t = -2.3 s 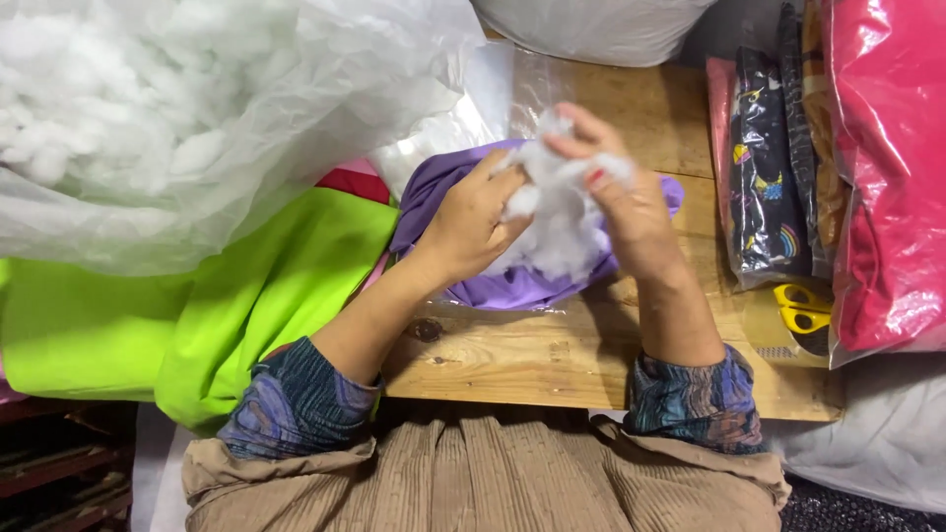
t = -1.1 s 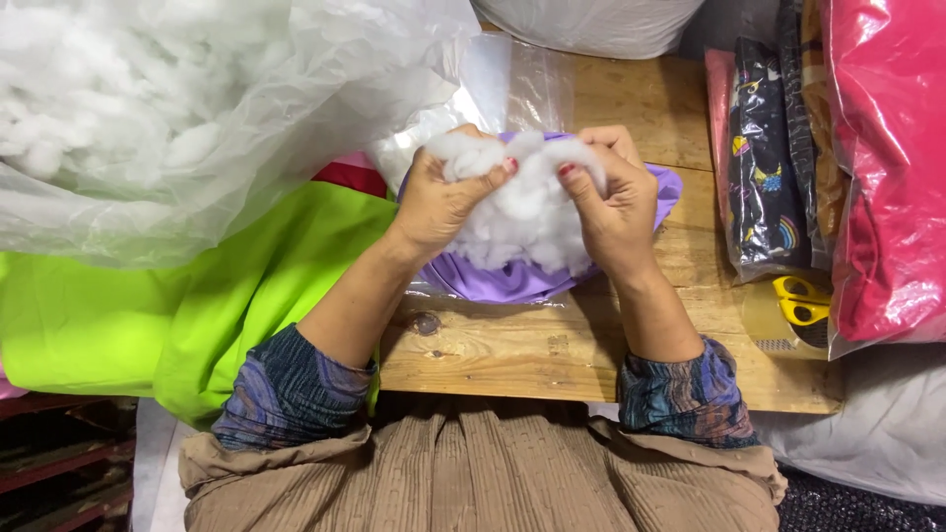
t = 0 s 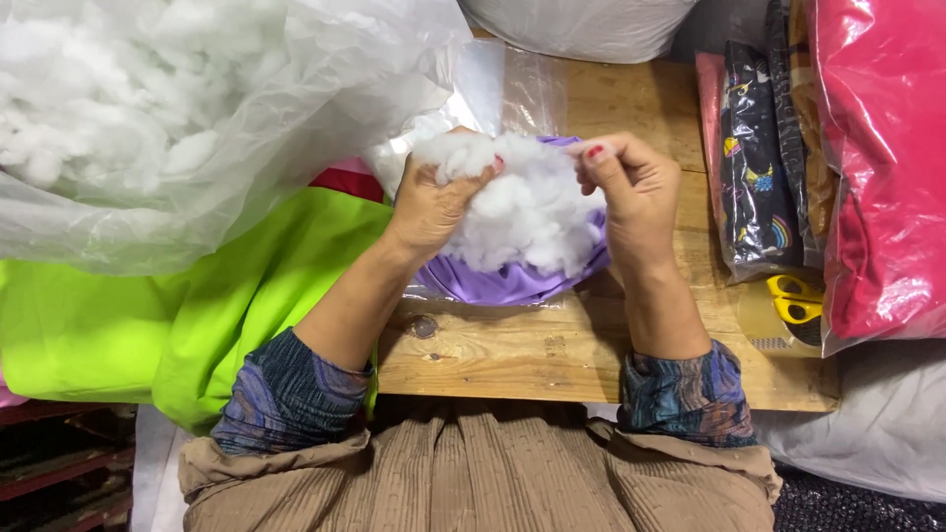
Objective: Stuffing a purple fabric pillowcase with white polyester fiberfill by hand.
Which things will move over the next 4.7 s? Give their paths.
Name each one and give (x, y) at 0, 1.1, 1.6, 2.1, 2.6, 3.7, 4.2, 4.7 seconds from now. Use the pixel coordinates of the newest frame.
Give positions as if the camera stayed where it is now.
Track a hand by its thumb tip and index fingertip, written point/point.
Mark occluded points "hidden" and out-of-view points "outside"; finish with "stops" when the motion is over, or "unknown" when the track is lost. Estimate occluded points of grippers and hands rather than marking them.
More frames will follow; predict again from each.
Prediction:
clump of white polyester fiberfill: (470, 160) (475, 167) (494, 178) (497, 189) (477, 166) (462, 142) (522, 172) (516, 174)
left hand: (502, 164)/(497, 151) (514, 175)/(506, 146) (507, 187)/(511, 162) (529, 206)/(528, 148) (505, 178)/(499, 137) (494, 156)/(494, 142) (522, 197)/(517, 174) (517, 200)/(511, 179)
right hand: (593, 144)/(577, 152) (615, 169)/(629, 142) (546, 217)/(538, 209) (527, 214)/(534, 159) (602, 172)/(626, 141) (640, 139)/(632, 152) (601, 164)/(595, 166) (597, 172)/(593, 169)

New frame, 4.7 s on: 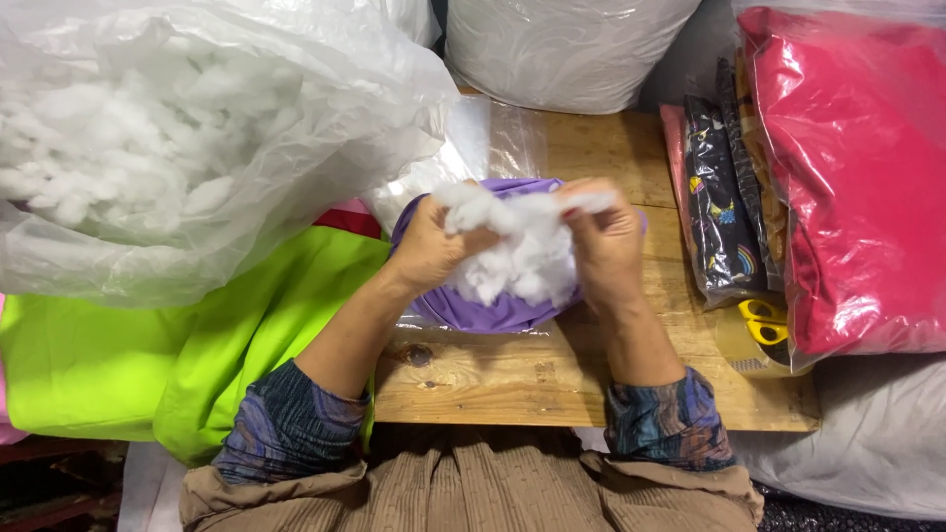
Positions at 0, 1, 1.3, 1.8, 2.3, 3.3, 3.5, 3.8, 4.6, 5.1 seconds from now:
clump of white polyester fiberfill: (503, 211) (500, 219) (510, 218) (442, 181) (455, 191) (498, 233) (507, 213) (455, 184) (524, 227) (490, 212)
left hand: (505, 235)/(498, 216) (509, 230)/(501, 208) (504, 224)/(505, 206) (478, 190)/(474, 184) (477, 216)/(479, 199) (518, 250)/(517, 214) (509, 233)/(508, 210) (479, 200)/(476, 178) (513, 241)/(510, 238) (490, 197)/(496, 191)
right hand: (573, 208)/(570, 206) (520, 243)/(532, 184) (540, 219)/(547, 207) (649, 196)/(644, 188) (520, 261)/(511, 220) (513, 244)/(515, 239) (564, 215)/(575, 212) (605, 210)/(627, 190) (560, 214)/(560, 213) (504, 249)/(510, 243)

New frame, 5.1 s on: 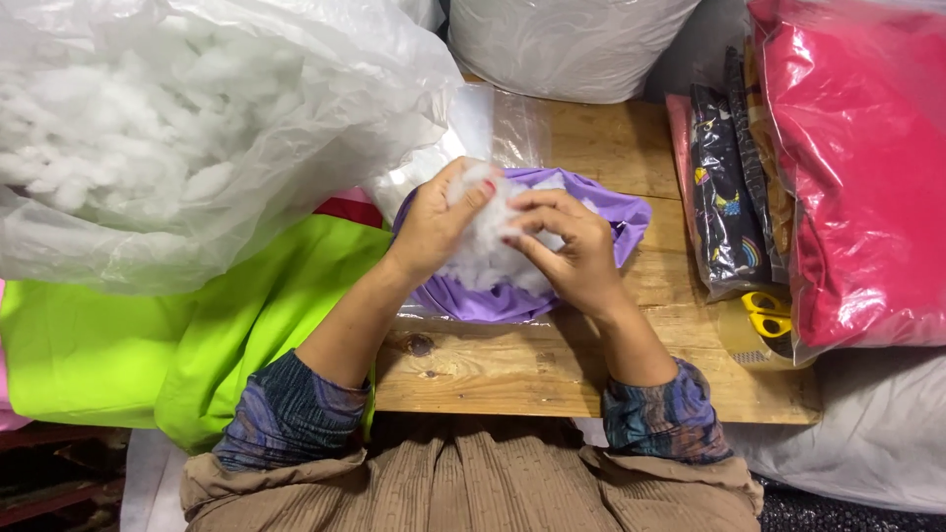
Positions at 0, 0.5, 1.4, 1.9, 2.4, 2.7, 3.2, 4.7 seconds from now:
clump of white polyester fiberfill: (491, 199) (476, 196) (507, 204) (457, 186) (504, 204) (510, 194) (513, 200) (500, 213)
left hand: (491, 184)/(498, 178) (503, 209)/(496, 191) (511, 224)/(507, 207) (491, 202)/(487, 188) (507, 220)/(506, 189) (480, 203)/(481, 160) (497, 219)/(502, 182) (512, 238)/(518, 182)
right hand: (506, 237)/(512, 231) (598, 182)/(604, 183) (552, 203)/(587, 156) (699, 191)/(726, 130) (538, 219)/(546, 205) (578, 206)/(581, 178) (582, 206)/(592, 186) (516, 236)/(521, 205)

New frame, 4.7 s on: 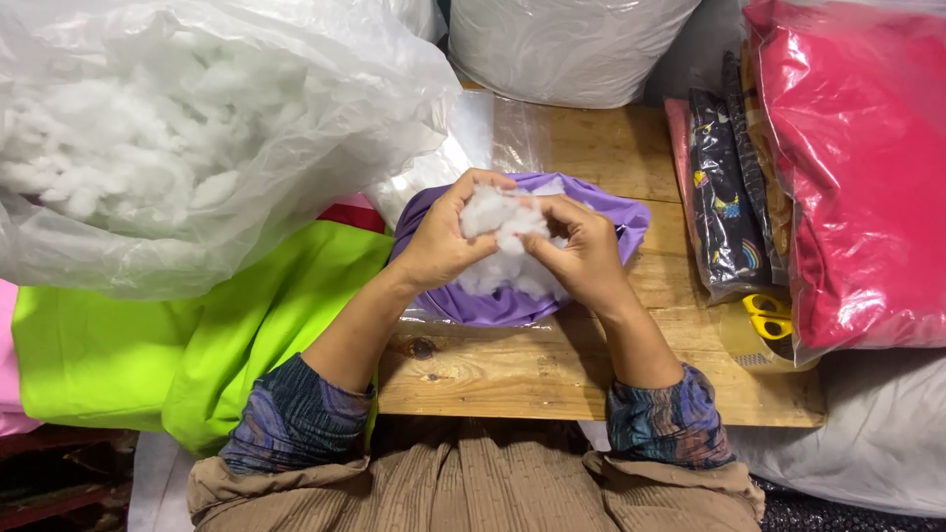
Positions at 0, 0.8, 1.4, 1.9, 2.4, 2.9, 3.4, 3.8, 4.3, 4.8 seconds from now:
clump of white polyester fiberfill: (500, 217) (513, 243) (534, 217) (496, 209) (522, 211) (535, 209) (541, 217) (521, 223) (539, 222) (476, 202)
left hand: (512, 241)/(517, 187) (523, 251)/(512, 229) (480, 182)/(484, 181) (480, 218)/(482, 158) (485, 199)/(477, 186) (490, 195)/(485, 179) (494, 204)/(503, 181) (516, 222)/(513, 223) (480, 181)/(490, 182) (457, 183)/(482, 161)
right hand: (516, 240)/(521, 209) (517, 257)/(520, 246) (622, 188)/(641, 174) (530, 242)/(535, 182) (587, 215)/(589, 199) (601, 216)/(603, 202) (596, 231)/(596, 189) (533, 234)/(534, 209) (651, 211)/(663, 199) (515, 249)/(510, 227)

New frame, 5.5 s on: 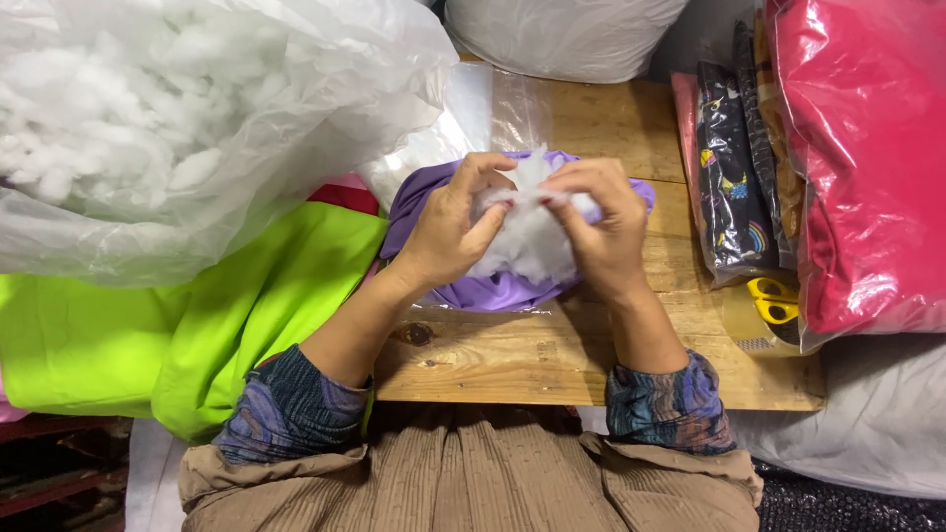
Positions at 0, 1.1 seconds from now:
clump of white polyester fiberfill: (525, 202) (545, 198)
left hand: (500, 210)/(512, 165) (491, 198)/(500, 126)
right hand: (544, 196)/(546, 189) (621, 186)/(627, 175)

